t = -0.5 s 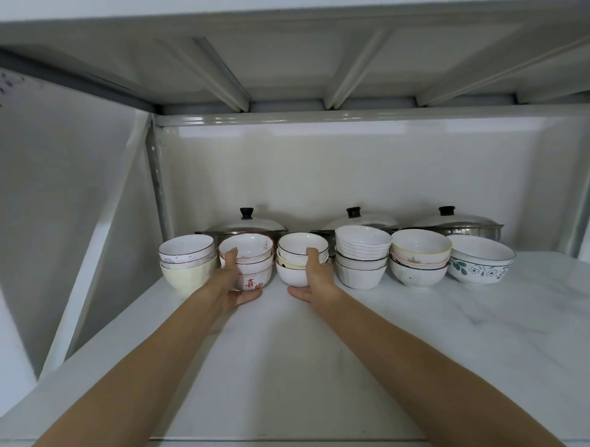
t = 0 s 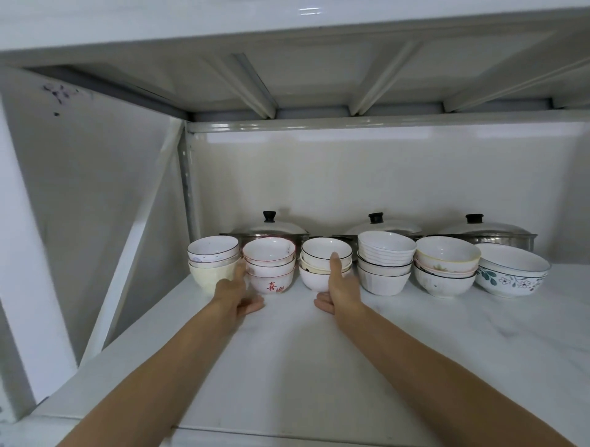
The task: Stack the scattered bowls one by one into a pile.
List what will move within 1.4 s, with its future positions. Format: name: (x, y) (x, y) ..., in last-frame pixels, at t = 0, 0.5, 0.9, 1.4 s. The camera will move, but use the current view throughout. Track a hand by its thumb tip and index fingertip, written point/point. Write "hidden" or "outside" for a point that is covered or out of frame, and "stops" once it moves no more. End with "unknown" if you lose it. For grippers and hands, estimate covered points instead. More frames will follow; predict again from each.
left hand: (245, 262)/(250, 280) (238, 262)/(198, 271) (232, 271)/(208, 263) (227, 270)/(205, 265)
right hand: (332, 250)/(331, 270) (282, 284)/(279, 295) (226, 284)/(228, 278) (220, 274)/(227, 273)

